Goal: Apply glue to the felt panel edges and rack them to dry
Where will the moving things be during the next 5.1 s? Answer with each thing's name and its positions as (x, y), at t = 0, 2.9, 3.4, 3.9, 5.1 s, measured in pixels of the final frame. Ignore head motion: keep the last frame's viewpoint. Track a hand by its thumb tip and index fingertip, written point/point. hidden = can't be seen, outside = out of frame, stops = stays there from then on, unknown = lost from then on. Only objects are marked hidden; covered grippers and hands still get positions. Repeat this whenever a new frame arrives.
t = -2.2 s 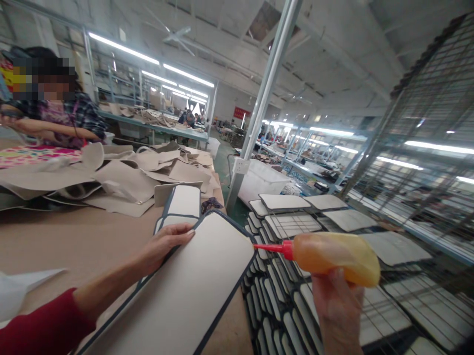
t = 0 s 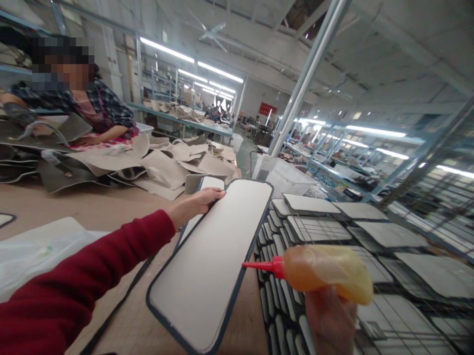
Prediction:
glue squeeze bottle with red nozzle: (321, 271) (308, 279) (346, 268) (394, 251) (330, 245)
white felt panel with dark edging: (216, 254) (232, 212) (224, 237) (212, 262) (191, 280)
left hand: (232, 195)/(227, 195) (209, 183)/(207, 184) (232, 193)/(230, 196) (246, 221)/(242, 226) (243, 275)/(247, 286)
right hand: (326, 278)/(332, 266) (315, 291)/(321, 276) (359, 275)/(342, 260) (411, 256)/(406, 238) (344, 246)/(325, 219)

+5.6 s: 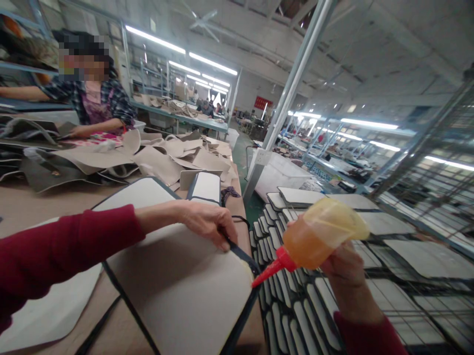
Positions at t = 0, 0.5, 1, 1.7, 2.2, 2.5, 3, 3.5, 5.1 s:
glue squeeze bottle with red nozzle: (320, 235) (321, 238) (332, 250) (258, 272) (280, 253) (281, 254) (283, 269) (346, 239) (344, 266)
white felt panel with dark edging: (180, 271) (177, 263) (179, 241) (236, 212) (248, 218) (259, 218) (238, 224) (206, 238) (192, 237)
left hand: (230, 257)/(230, 263) (224, 239)/(225, 246) (220, 201)/(219, 203) (207, 199)/(204, 199) (214, 222)/(219, 221) (231, 235)/(236, 224) (254, 211)/(258, 208) (229, 220)/(237, 218) (218, 215)/(230, 217)
right hand: (332, 239)/(319, 213) (331, 246)/(325, 223) (348, 261)/(331, 238) (271, 276)/(256, 267) (292, 259)/(284, 250) (293, 260)/(286, 251) (296, 278)/(286, 268) (352, 243)/(359, 230) (349, 271)/(347, 257)

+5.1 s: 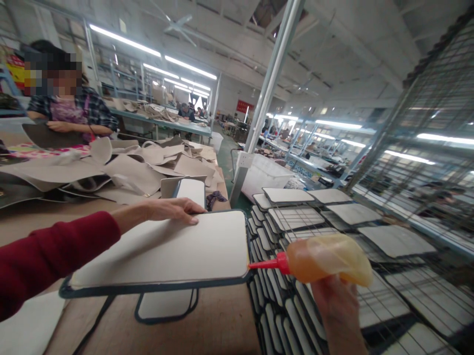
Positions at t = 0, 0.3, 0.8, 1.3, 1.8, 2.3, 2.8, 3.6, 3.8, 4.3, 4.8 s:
glue squeeze bottle with red nozzle: (324, 259) (324, 265) (324, 267) (314, 265) (302, 263) (292, 265) (290, 268) (276, 278) (278, 280) (276, 219) (281, 228)
white felt panel with dark edging: (170, 252) (167, 257) (180, 266) (187, 269) (193, 267) (195, 263) (203, 252) (208, 232) (206, 229) (210, 246) (209, 238)
left hand: (199, 225)/(213, 225) (197, 224)/(211, 224) (203, 229)/(215, 227) (205, 230)/(215, 227) (208, 225)/(213, 227) (209, 217)/(212, 220) (218, 210)/(213, 212) (216, 197)/(210, 200) (215, 194)/(208, 197) (224, 206)/(219, 209) (215, 208)/(218, 204)
right hand: (328, 264)/(326, 250) (327, 271)/(328, 256) (324, 272)/(332, 269) unknown

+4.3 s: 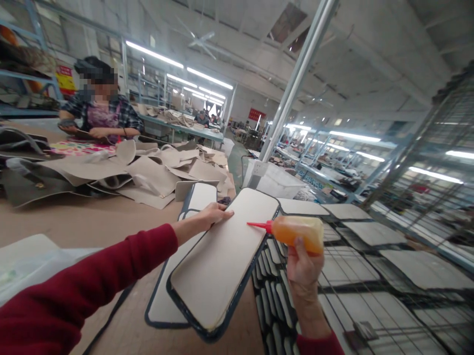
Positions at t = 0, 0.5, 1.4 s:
glue squeeze bottle with red nozzle: (295, 234) (301, 243) (316, 266)
white felt panel with dark edging: (226, 254) (225, 247) (223, 242)
left hand: (241, 215)/(235, 216) (232, 216)/(234, 211) (230, 210)/(231, 206)

